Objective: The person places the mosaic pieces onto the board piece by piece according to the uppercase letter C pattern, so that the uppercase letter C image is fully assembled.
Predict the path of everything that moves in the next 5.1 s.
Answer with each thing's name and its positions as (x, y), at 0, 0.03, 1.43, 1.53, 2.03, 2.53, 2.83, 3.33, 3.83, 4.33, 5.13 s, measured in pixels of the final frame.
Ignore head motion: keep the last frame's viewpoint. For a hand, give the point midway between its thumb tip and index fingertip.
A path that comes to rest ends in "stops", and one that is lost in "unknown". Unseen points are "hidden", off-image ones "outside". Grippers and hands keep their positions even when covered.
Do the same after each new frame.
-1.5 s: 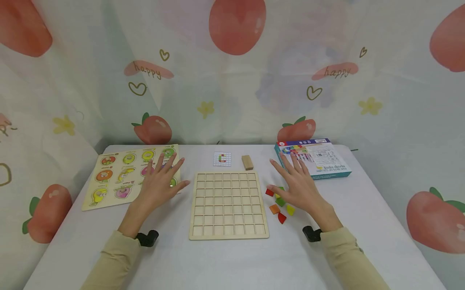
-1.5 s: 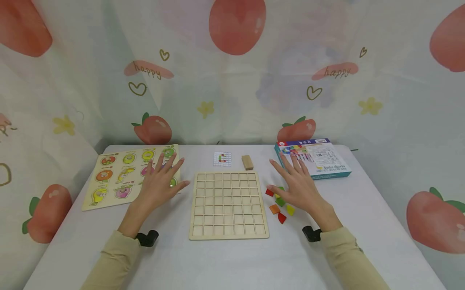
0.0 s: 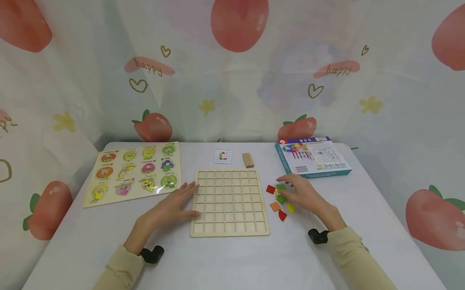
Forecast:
yellow quarter-circle tile: hidden hidden (279, 192) (278, 191) (276, 188) (273, 185) (263, 183) (249, 182) (241, 180) (236, 182) (236, 182)
right hand: (285, 186) (285, 187) (284, 192) (283, 192) (287, 188) (282, 184) (272, 181) (257, 179) (248, 177) (243, 178) (251, 178)

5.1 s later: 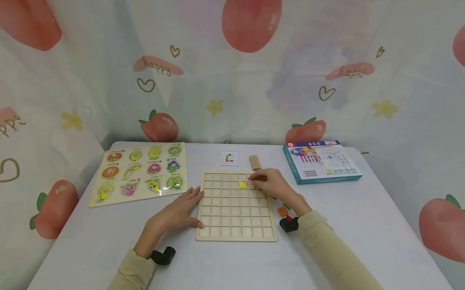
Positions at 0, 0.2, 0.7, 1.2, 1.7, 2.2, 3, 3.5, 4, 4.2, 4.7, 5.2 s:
red square tile: (275, 194) (275, 194) (275, 194) (275, 194) (275, 194) (275, 194) (274, 193) (274, 193) (270, 190) (265, 188) (251, 183) (241, 183)
right hand: (258, 182) (264, 183) (281, 190) (293, 198) (299, 199) (292, 195) (281, 193) (282, 193) (278, 187) (273, 185) (260, 182) (251, 182)

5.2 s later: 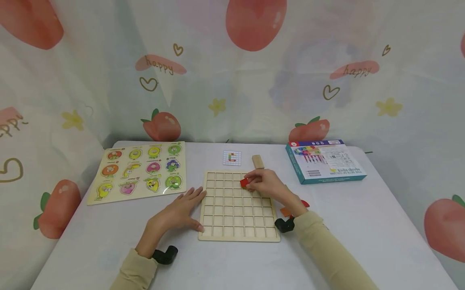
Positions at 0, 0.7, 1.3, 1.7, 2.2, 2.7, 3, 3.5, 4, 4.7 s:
yellow quarter-circle tile: (303, 214) (303, 214) (303, 214) (303, 214) (303, 214) (303, 214) (303, 212) (303, 212) (298, 208) (267, 195)
right hand: (254, 182) (247, 183) (255, 183) (269, 187) (289, 194) (308, 208) (308, 212) (308, 213) (302, 206) (274, 192)

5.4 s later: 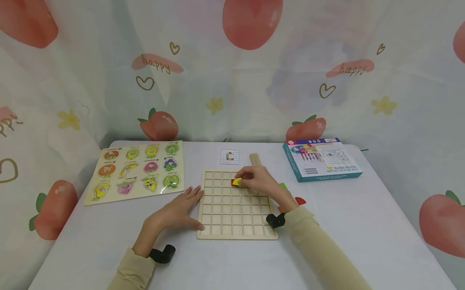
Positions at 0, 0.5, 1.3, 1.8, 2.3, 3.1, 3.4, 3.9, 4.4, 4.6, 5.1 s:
yellow quarter-circle tile: (237, 181) (226, 182) stops
green square tile: (283, 186) (283, 186) (283, 186) (283, 186) (283, 186) (282, 186) (282, 186) (281, 188) (270, 184) (266, 183) (260, 183)
right hand: (246, 180) (236, 179) (240, 179) (258, 182) (282, 179) (291, 185) (289, 186) (287, 183) (279, 181) (275, 182) (270, 183)

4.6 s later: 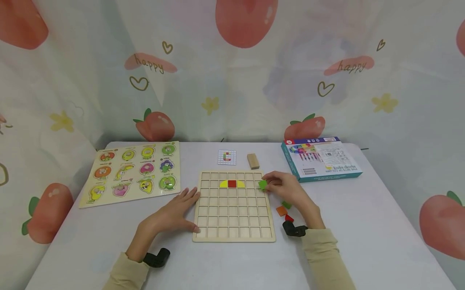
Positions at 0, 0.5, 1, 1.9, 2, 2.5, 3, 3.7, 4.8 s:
green square tile: (263, 184) (257, 184) (248, 184) (224, 190) stops
right hand: (273, 183) (267, 184) (257, 184) (234, 190) (233, 190) (234, 191) (248, 195) (281, 203) (294, 202)

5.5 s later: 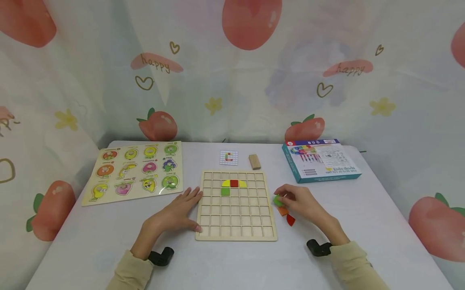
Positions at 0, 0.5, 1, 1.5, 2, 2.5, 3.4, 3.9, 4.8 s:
green square tile: (278, 201) (262, 199) (247, 195) (234, 196) (226, 200) stops
right hand: (285, 196) (271, 196) (257, 195) (244, 196) (236, 200) (235, 201) (257, 202) (275, 205) (296, 216)

